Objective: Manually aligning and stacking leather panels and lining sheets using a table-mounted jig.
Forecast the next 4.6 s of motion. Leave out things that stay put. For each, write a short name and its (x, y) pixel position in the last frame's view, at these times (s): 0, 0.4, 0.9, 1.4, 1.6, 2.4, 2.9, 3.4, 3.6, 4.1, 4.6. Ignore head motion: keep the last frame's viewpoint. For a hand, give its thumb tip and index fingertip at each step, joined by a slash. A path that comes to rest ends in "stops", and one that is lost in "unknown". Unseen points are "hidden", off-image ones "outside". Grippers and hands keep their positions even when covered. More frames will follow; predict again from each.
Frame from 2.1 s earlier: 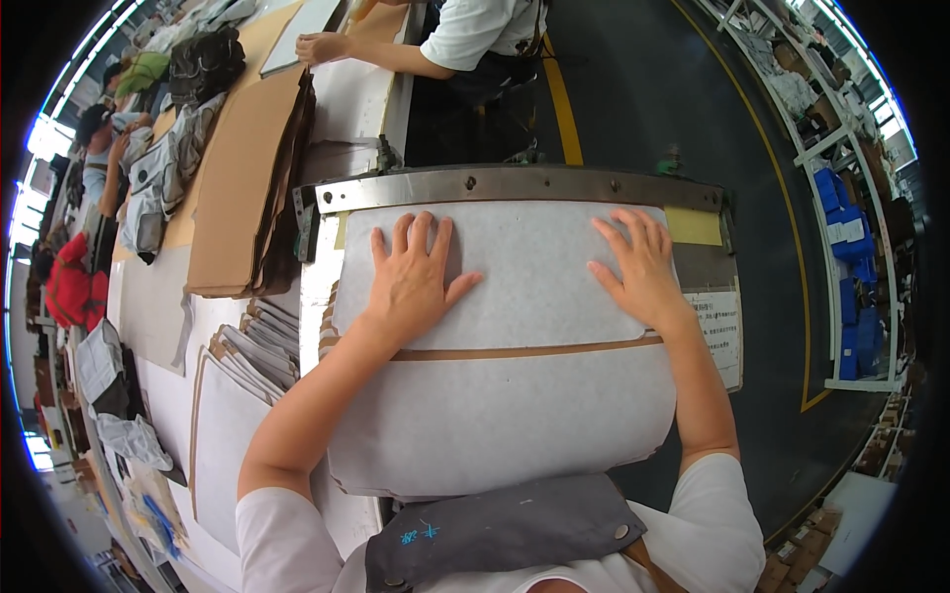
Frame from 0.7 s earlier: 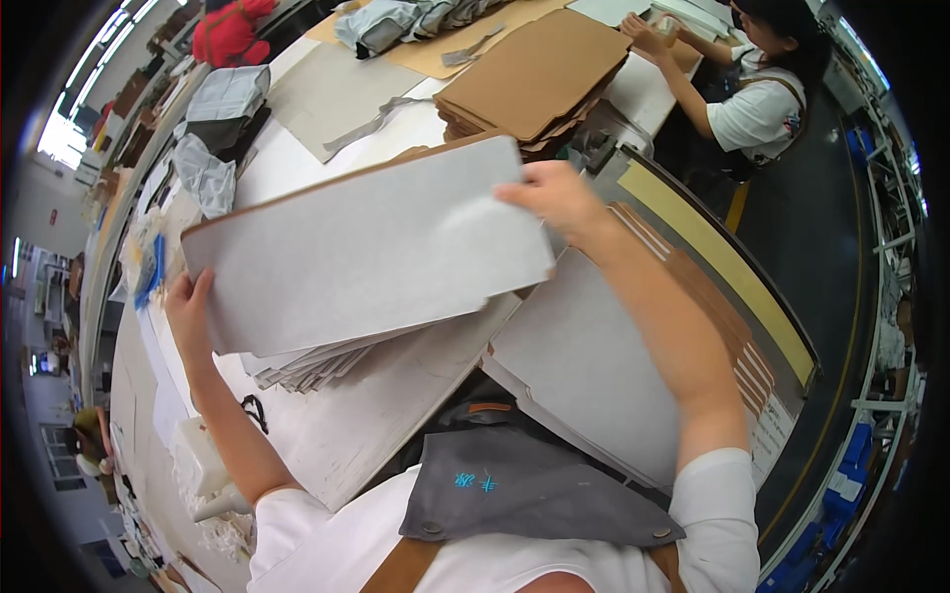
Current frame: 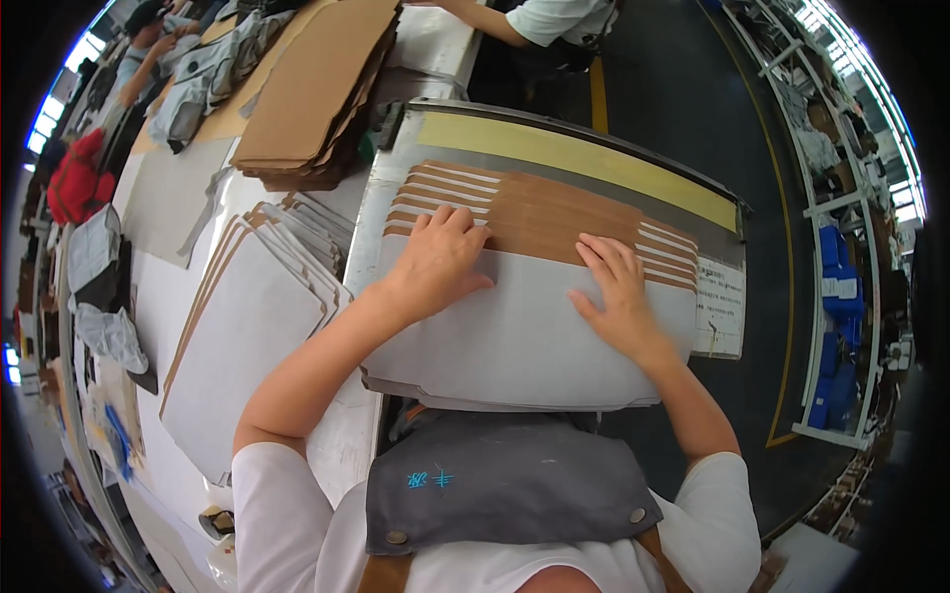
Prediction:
white-lined brown leather panel: (527, 323) (532, 329) (562, 232) (556, 209) stops
left hand: (480, 276)/(490, 234) (474, 266)/(472, 257) (527, 179)/(533, 136) (541, 201)/(532, 154) (539, 202)/(529, 154) unknown
right hand: (575, 296)/(581, 247) (624, 291)/(639, 248) (648, 185)/(650, 158) (616, 214)/(620, 180) (618, 217)/(622, 183) (611, 220)/(618, 183) (609, 222)/(614, 184) (622, 226)/(624, 187) (618, 224)/(621, 186) (613, 223)/(619, 184) (622, 219)/(630, 189)

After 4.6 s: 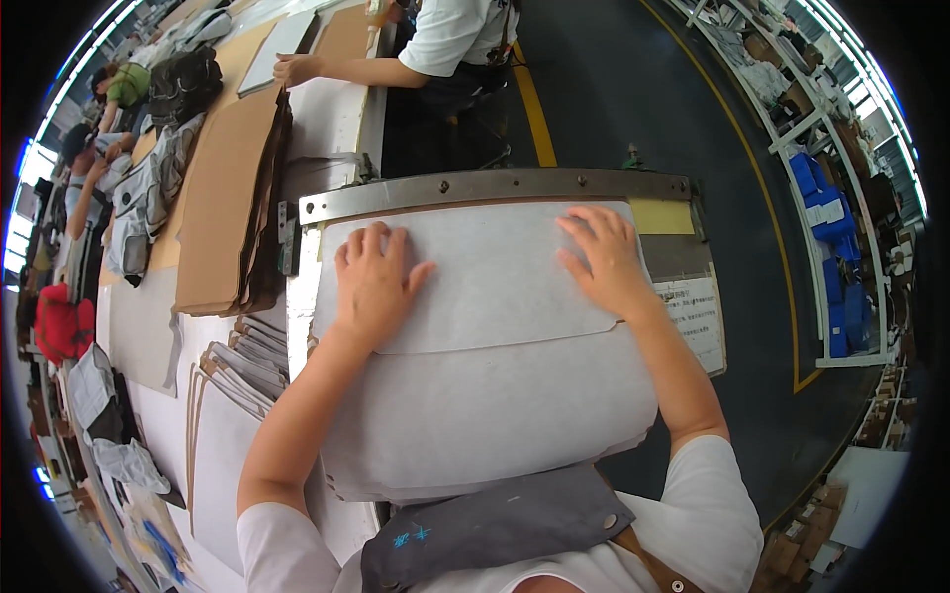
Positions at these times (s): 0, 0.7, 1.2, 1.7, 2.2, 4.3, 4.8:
white-lined brown leather panel: (482, 274) (469, 267) (246, 463) (228, 455) stops
white-lined brown leather panel: (490, 408) (490, 408) (490, 408) (464, 395) (479, 406) (491, 275) (495, 275)
left hand: (429, 274)/(400, 230) (331, 254)/(318, 246) (201, 545)/(200, 542) (396, 371)/(387, 332) (390, 385)/(377, 371) unknown
right hand: (560, 259)/(562, 222) (620, 207)/(628, 210) (247, 369)/(256, 356) (517, 345)/(507, 313) (602, 339)/(604, 324) (552, 269)/(552, 224) (560, 269)/(558, 224)

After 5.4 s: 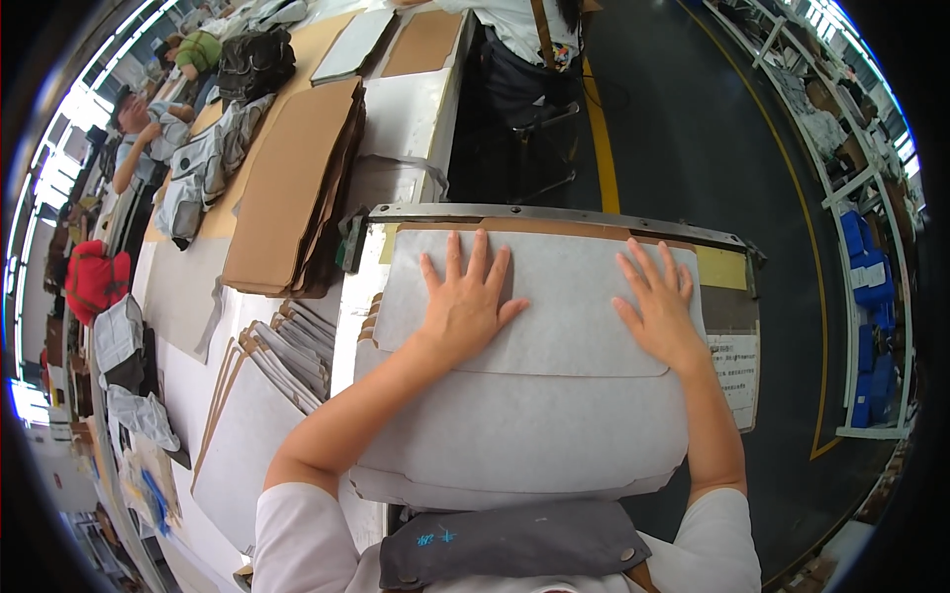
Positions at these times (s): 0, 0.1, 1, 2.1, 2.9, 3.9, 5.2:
white-lined brown leather panel: (546, 301) (547, 299) (545, 302) (259, 431) (249, 433) stops
white-lined brown leather panel: (527, 418) (527, 418) (527, 418) (527, 418) (523, 395) (547, 304) (553, 299)
left hand: (521, 301)/(499, 248) (521, 301)/(501, 247) (495, 292)/(478, 243) (184, 487)/(185, 486) (462, 353)/(453, 321) (512, 307)/(507, 255) unknown

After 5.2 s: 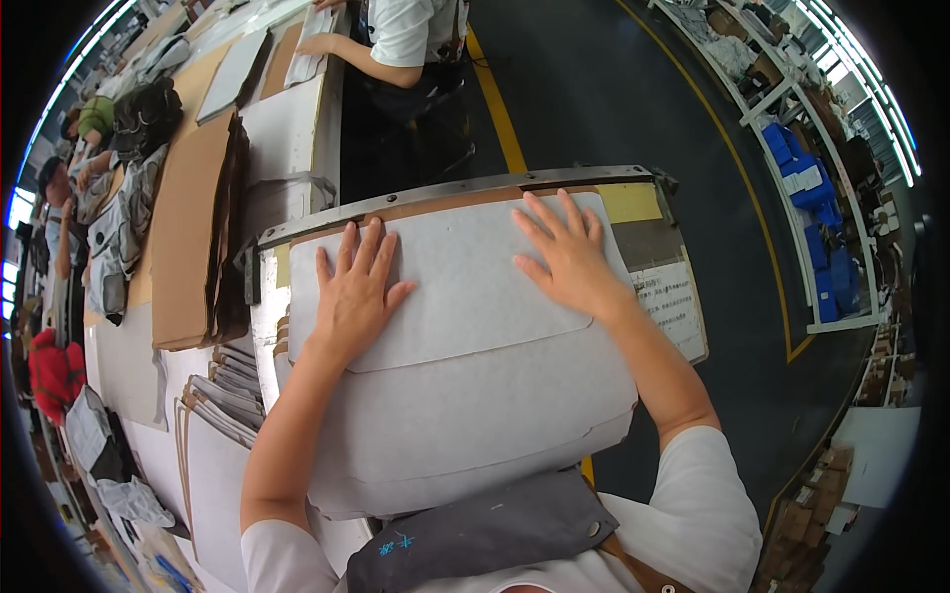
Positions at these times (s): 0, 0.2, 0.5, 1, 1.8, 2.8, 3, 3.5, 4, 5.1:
white-lined brown leather panel: (457, 279) (450, 277) (451, 279) (452, 280) (454, 281) (444, 261) (364, 284) (250, 460) (228, 491) (228, 491)
white-lined brown leather panel: (475, 400) (475, 400) (475, 400) (475, 400) (475, 400) (475, 400) (475, 400) (475, 400) (475, 400) (444, 375)

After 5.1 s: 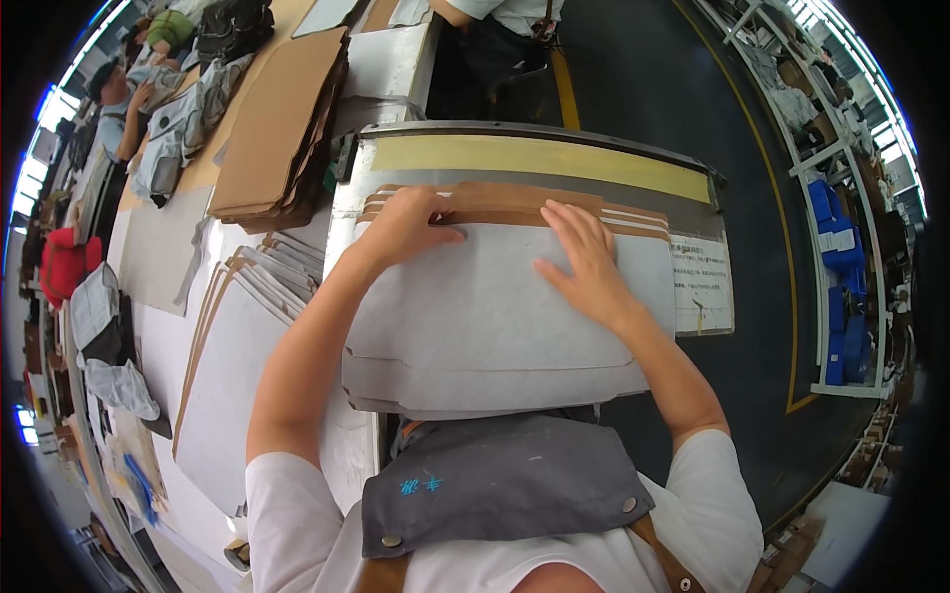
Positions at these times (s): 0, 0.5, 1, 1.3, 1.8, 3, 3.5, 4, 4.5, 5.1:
white-lined brown leather panel: (505, 294) (507, 294) (507, 299) (520, 231) (526, 209) (531, 212) (524, 217) stops
left hand: (451, 246)/(444, 225) (443, 228)/(461, 211) (440, 247)/(448, 235) (401, 157)/(403, 151) (498, 209)/(493, 168) (491, 210)/(477, 161) unknown
right hand: (537, 267)/(545, 216) (579, 250)/(577, 220) (583, 246)/(587, 238) (615, 157)/(619, 150) (593, 212)/(594, 177) stops

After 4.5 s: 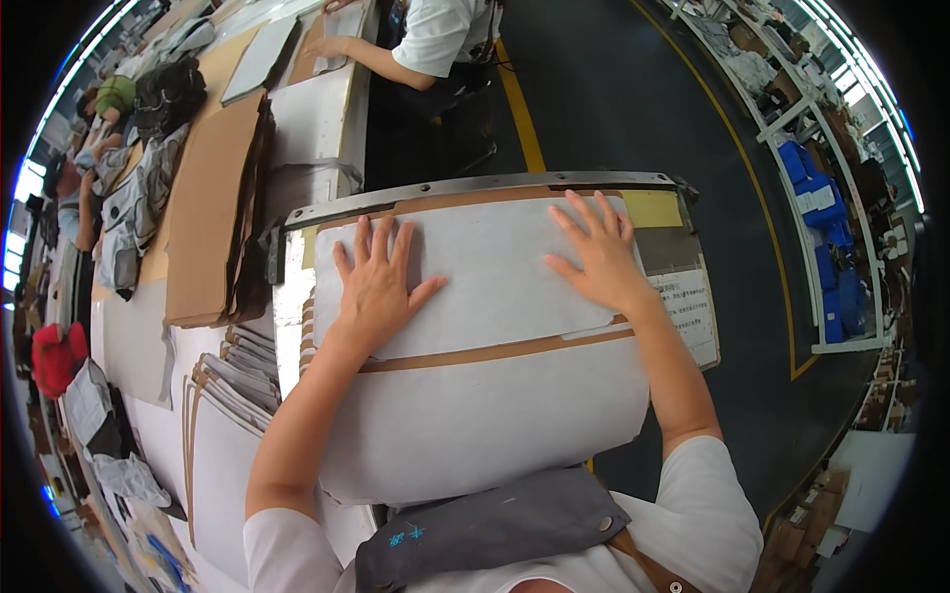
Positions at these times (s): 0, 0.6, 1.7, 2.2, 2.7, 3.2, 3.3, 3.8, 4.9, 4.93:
white-lined brown leather panel: (478, 274) (480, 277) (482, 273) (481, 264) (243, 469) (231, 469) stops
white-lined brown leather panel: (487, 418) (487, 418) (487, 418) (487, 418) (487, 418) (487, 418) (466, 402) (478, 429) (484, 269) (483, 268)
left hand: (435, 279)/(404, 227) (439, 281)/(402, 230) (391, 259)/(359, 219) (348, 240)/(329, 236) (177, 544)/(180, 543) (341, 437)/(318, 403) (380, 395)/(363, 358) (367, 435)/(355, 426) (452, 275)/(438, 228) (451, 276)/(437, 229)

